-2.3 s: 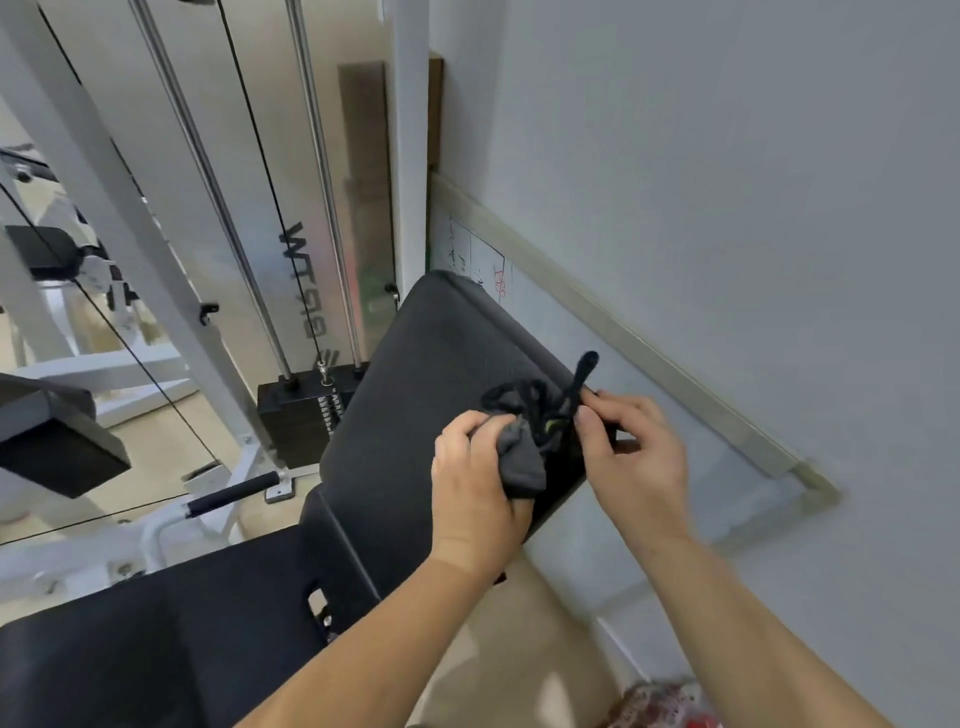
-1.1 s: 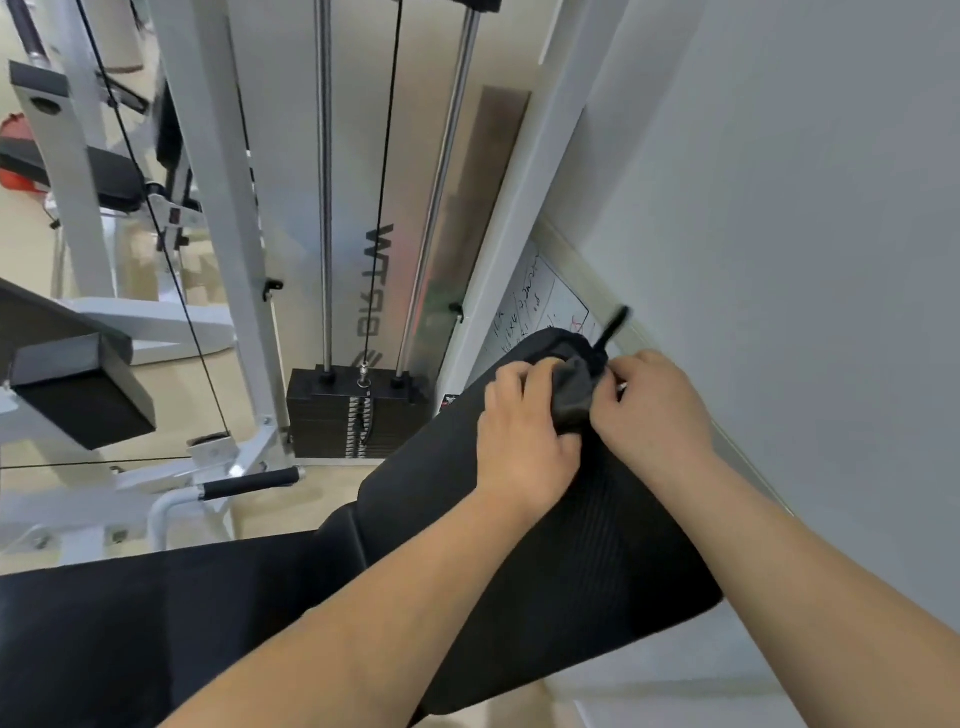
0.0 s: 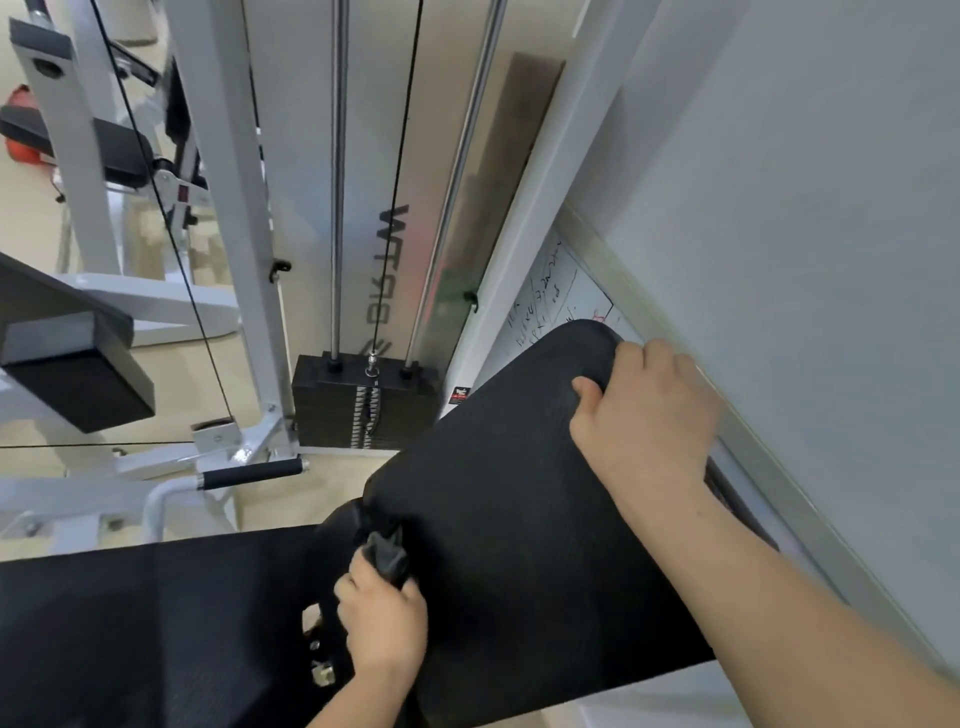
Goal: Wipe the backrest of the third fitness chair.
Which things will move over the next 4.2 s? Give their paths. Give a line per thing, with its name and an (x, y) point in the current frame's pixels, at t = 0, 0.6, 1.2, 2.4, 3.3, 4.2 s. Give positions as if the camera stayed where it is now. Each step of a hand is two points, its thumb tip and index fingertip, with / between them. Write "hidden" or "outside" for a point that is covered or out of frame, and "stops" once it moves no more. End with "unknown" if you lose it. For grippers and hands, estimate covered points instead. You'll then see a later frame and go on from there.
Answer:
dark gray cleaning cloth: (387, 554) (395, 497) (595, 486) (500, 592) outside outside
left hand: (408, 588)/(367, 559) (410, 530)/(370, 505) (609, 523)/(571, 469) (500, 638)/(475, 577) outside (474, 694)/(501, 613)
right hand: (589, 378)/(630, 367) (620, 378)/(621, 383) (780, 586)/(760, 526) (678, 664)/(665, 659) outside (529, 727)/(575, 717)

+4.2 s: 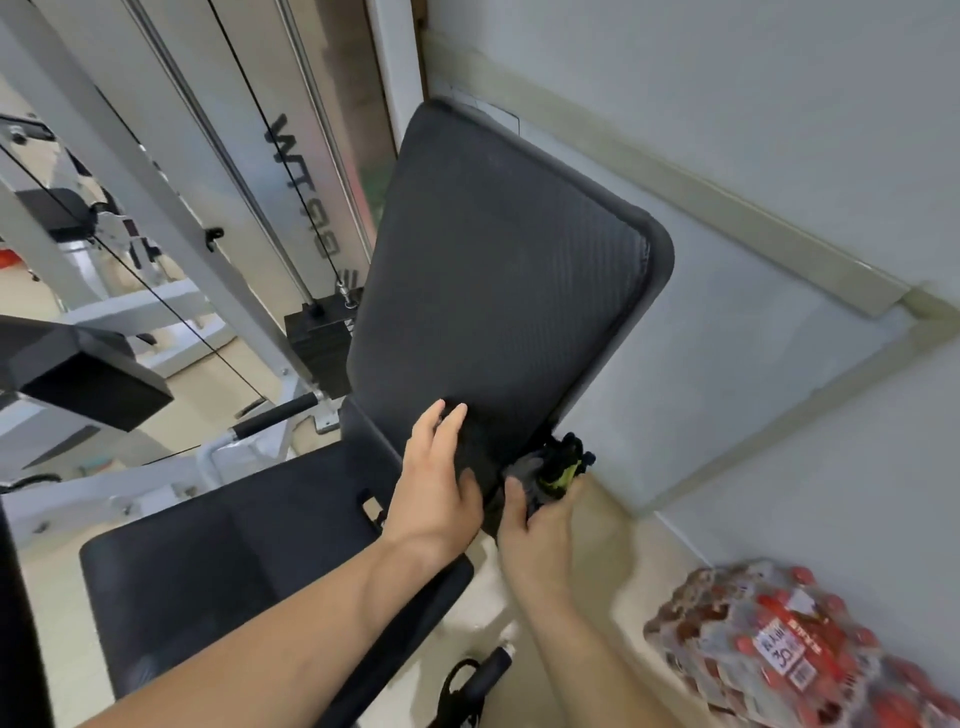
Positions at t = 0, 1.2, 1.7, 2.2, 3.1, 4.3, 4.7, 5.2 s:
dark gray cleaning cloth: (545, 473) (590, 419) (572, 427) (506, 448) (340, 113) (369, 203) (369, 231) (352, 281)
left hand: (459, 471)/(461, 404) (473, 467)/(474, 418) (458, 460)/(469, 417) (534, 533)/(474, 359) (347, 139)/(331, 92) (366, 197)/(385, 195) (362, 241)/(378, 225) (348, 294)/(353, 294)
right hand: (512, 477)/(554, 459) (604, 381)/(620, 374) (549, 430)/(583, 416) (465, 428)/(501, 414) (407, 104)/(434, 128) (390, 141)/(425, 131) (409, 126)/(429, 121) (379, 322)/(378, 305)

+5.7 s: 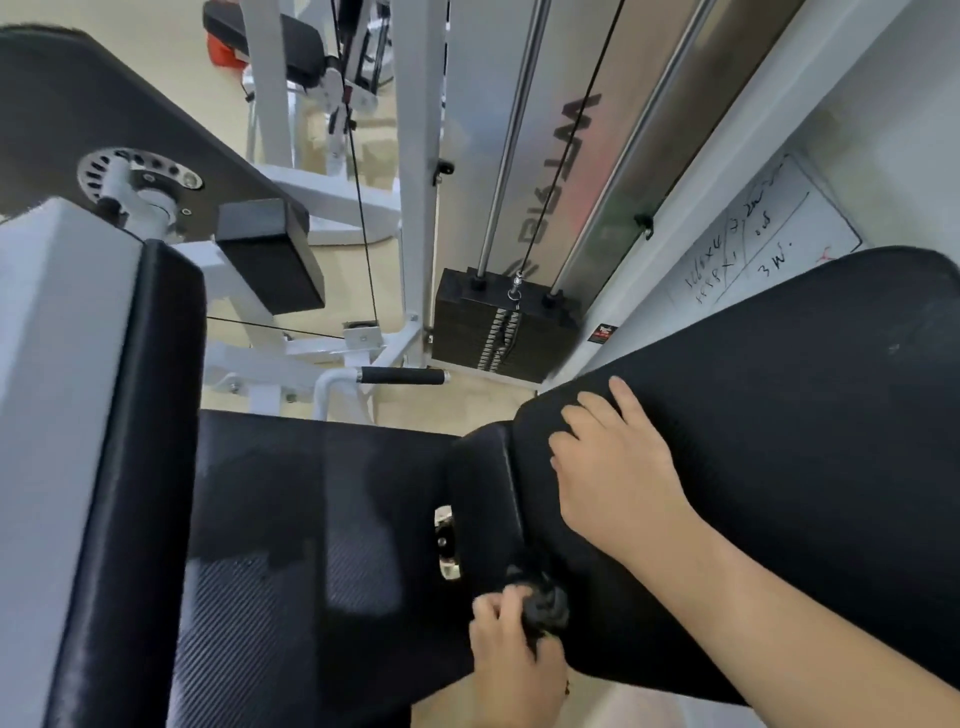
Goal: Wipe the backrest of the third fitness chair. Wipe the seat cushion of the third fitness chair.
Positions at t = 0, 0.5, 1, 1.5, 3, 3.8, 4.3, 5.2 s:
dark gray cleaning cloth: (542, 605) (501, 569) (492, 505) (469, 553) (521, 511) (497, 423) (467, 416) (466, 487)
left hand: (544, 637)/(543, 589) (500, 593)/(499, 570) (514, 533)/(483, 503) (489, 588)/(468, 546) (519, 560)/(507, 502) (502, 459)/(485, 419) (462, 421)/(471, 415) (470, 524)/(464, 483)
right hand: (574, 484)/(575, 468) (541, 527)/(542, 507) (505, 459)/(511, 437) (498, 498)/(509, 447) (519, 472)/(518, 454) (514, 402)/(523, 392) (503, 403)/(527, 409) (499, 416)/(511, 412)

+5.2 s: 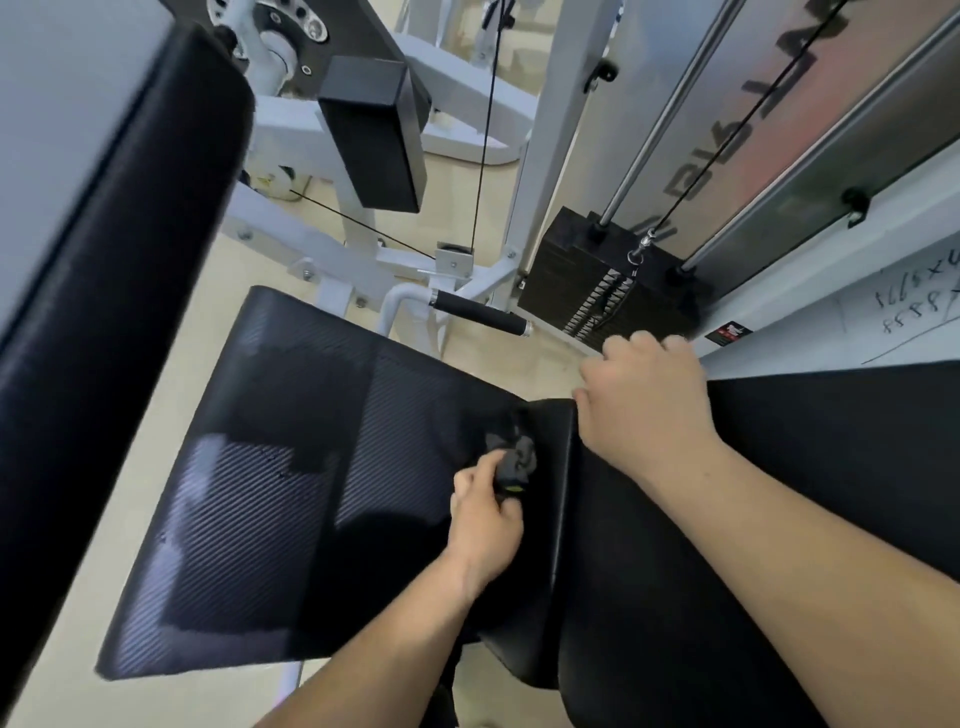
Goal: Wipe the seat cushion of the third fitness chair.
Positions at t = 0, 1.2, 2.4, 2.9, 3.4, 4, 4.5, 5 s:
dark gray cleaning cloth: (513, 459) (475, 643) (463, 605) (460, 636) (427, 649) (389, 639) (334, 647) (318, 653)
left hand: (505, 501)/(512, 453) (469, 651)/(450, 624) (452, 615)/(468, 575) (448, 647)/(455, 613) (408, 669)/(419, 633) (379, 669)/(384, 633) (312, 671)/(317, 639) (293, 677)/(303, 645)
right hand: (581, 396)/(598, 396) outside (485, 624)/(490, 627) (484, 614)/(493, 613) (463, 656)/(482, 651) (418, 615)/(420, 605) (346, 625)/(409, 627) (359, 617)/(415, 633)

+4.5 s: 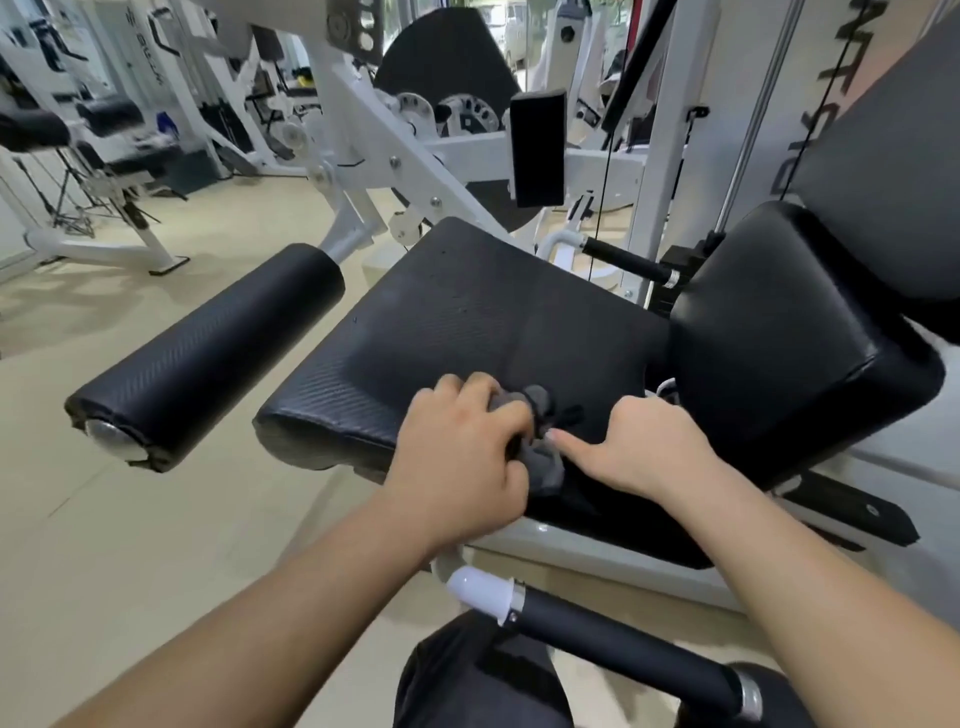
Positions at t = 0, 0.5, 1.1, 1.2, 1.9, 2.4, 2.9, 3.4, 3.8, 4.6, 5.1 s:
dark gray cleaning cloth: (530, 438) (511, 440) (502, 314) (458, 288) (522, 331) (544, 306) (630, 411) (633, 360) (633, 306) (459, 238) (536, 253)
left hand: (503, 464)/(504, 441) (479, 466)/(489, 440) (483, 325)/(487, 303) (443, 302)/(440, 279) (493, 336)/(515, 321) (529, 318)/(531, 308) (610, 427)/(622, 416) (623, 380)/(637, 365) (612, 312)/(620, 296) (462, 259)/(457, 244) (520, 264)/(527, 252)
right hand: (540, 429)/(620, 453) (553, 433)/(630, 463) (555, 400)/(576, 369) (536, 383)/(559, 346) (541, 388)/(575, 354) (629, 395)/(641, 386) (662, 298)/(668, 314) (703, 257)/(691, 269) (686, 263)/(693, 264) (608, 286)/(606, 280) (598, 303)/(597, 307)

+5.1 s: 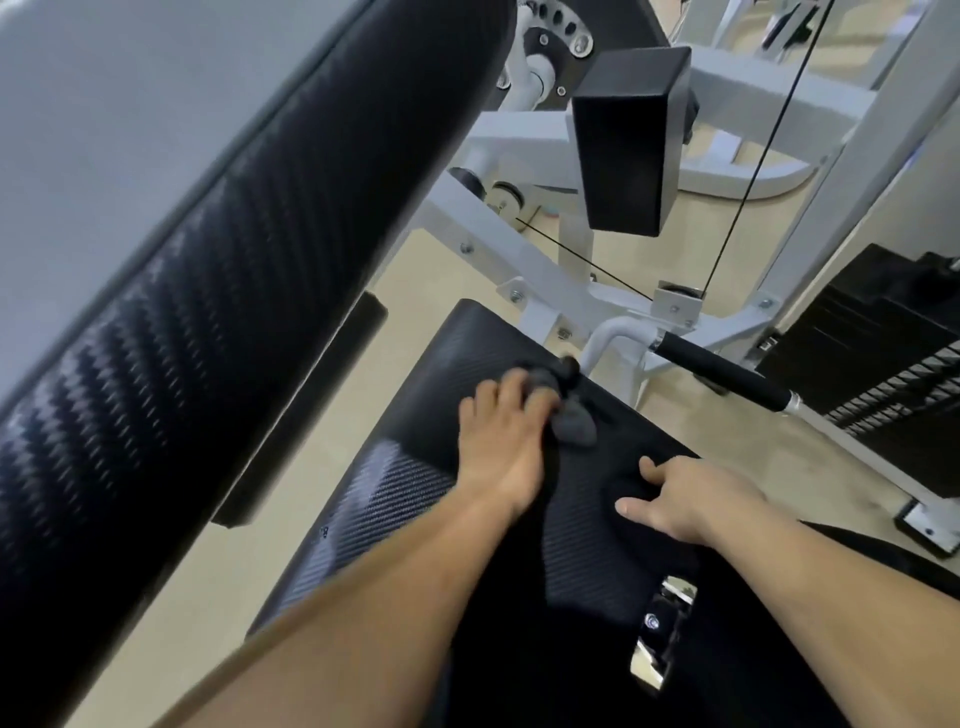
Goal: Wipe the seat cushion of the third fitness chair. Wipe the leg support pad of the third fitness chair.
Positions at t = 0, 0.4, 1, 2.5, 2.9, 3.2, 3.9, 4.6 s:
dark gray cleaning cloth: (558, 402) (475, 432) (692, 427) (363, 593) outside outside outside (160, 561)
left hand: (529, 425)/(548, 396) (471, 494)/(470, 444) (681, 457)/(692, 432) (327, 658)/(364, 605) outside outside outside (140, 576)/(162, 551)
right hand: (619, 499)/(641, 455) (622, 522)/(640, 449) (769, 521)/(772, 513) outside outside outside outside (178, 696)/(187, 664)

